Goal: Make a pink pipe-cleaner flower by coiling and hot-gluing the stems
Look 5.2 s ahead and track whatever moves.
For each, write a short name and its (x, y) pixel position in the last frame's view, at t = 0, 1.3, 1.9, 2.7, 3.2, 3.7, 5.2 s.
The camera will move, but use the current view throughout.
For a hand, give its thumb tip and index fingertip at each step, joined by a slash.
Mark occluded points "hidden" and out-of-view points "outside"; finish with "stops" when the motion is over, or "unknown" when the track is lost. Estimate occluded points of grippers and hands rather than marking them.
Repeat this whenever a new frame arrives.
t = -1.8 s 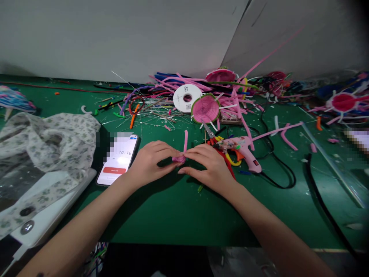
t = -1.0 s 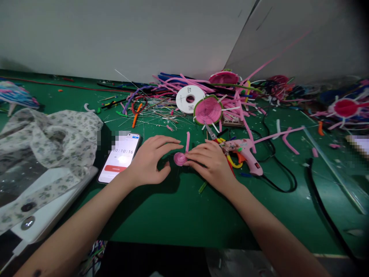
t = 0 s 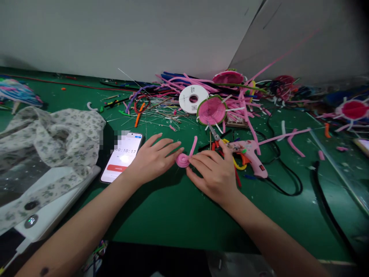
left hand: (176, 157)/(183, 153) (186, 172)/(191, 159) (184, 170)/(187, 162) (183, 169)/(190, 163) (186, 170)/(189, 163) (177, 163)/(188, 160) (184, 166)/(191, 163)
right hand: (189, 165)/(187, 162) (190, 170)/(188, 168) (191, 171)/(190, 168) (200, 160)/(195, 157) (198, 165)/(192, 165) (190, 170)/(189, 170) (191, 170)/(189, 173)

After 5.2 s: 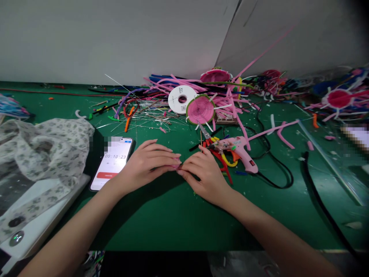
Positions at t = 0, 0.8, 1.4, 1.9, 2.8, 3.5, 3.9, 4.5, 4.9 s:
pink pipe-cleaner coil: (175, 165) (172, 162) (172, 159) (174, 159) (175, 158) (174, 156) (174, 157) stops
right hand: (180, 170)/(179, 173) (193, 163)/(197, 166) (193, 163)/(186, 152) (191, 172)/(182, 152) (192, 176)/(185, 153) (198, 177)/(190, 169) (195, 178)/(184, 173) (184, 168)/(183, 167) (188, 164)/(185, 165)

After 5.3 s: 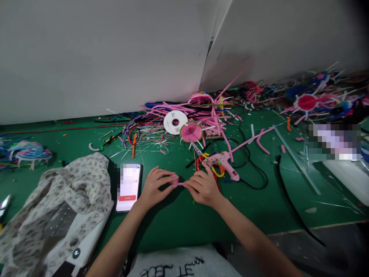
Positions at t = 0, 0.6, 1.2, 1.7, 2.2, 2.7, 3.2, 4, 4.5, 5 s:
pink hot glue gun: (223, 160) (223, 159) (228, 159) (207, 159) (200, 160) stops
right hand: (186, 183)/(186, 185) (219, 169)/(230, 160) (222, 166)/(240, 156) (207, 166)/(214, 155) (204, 168)/(207, 155) stops

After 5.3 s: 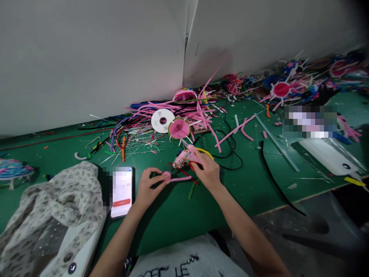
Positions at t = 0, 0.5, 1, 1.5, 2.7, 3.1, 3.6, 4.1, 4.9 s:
pink pipe-cleaner coil: (167, 177) (166, 177) (167, 177) (166, 176) (166, 175) (166, 174) (165, 175) (166, 177) (159, 172)
pink hot glue gun: (189, 155) (194, 151) stops
left hand: (166, 180)/(168, 177) (166, 181)/(169, 176) (167, 181)/(168, 176) (167, 180)/(169, 175) (166, 181)/(170, 178) (167, 181)/(169, 180) (164, 181)/(168, 176) (162, 182)/(168, 176) (152, 174)/(162, 168)
right hand: (194, 160)/(193, 149) (193, 158)/(199, 147) (183, 183)/(179, 178) (175, 181)/(171, 167) (175, 176)/(164, 167) (175, 175)/(164, 162) (168, 183)/(164, 165) (171, 183)/(164, 169) (174, 172)/(164, 167)

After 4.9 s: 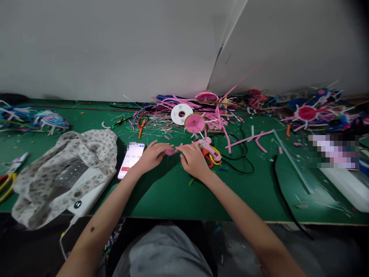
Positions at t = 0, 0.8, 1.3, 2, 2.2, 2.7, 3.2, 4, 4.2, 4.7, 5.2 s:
left hand: (163, 152)/(173, 149) (173, 160)/(173, 157) (174, 159)/(174, 158) (172, 159)/(172, 159) (172, 159)/(172, 159) (172, 159)/(172, 159) (173, 157)/(173, 159) (170, 154)/(174, 159) (169, 153)/(174, 159) (170, 157)/(174, 159) (171, 157)/(174, 158)
right hand: (183, 155)/(175, 148) (182, 160)/(174, 154) (183, 162)/(177, 152) (175, 162)/(173, 150) (173, 164)/(171, 150) (173, 165)/(171, 151) (172, 166)/(171, 150) (182, 161)/(178, 153) (183, 162)/(181, 163) (186, 161)/(184, 163) (184, 164)/(179, 163)

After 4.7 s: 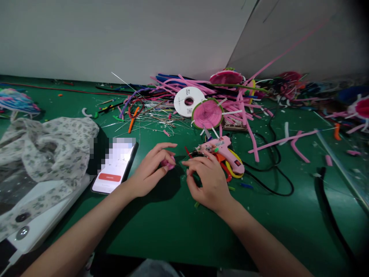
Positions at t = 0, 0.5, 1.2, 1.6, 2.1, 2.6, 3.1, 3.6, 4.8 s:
right hand: (191, 173)/(188, 176) (188, 176)/(180, 174) (181, 177)/(187, 173) (177, 188)/(175, 188) (175, 195)/(172, 193) (207, 160)/(200, 149) (210, 160)/(200, 149) (202, 165)/(192, 156) (200, 171)/(187, 158)

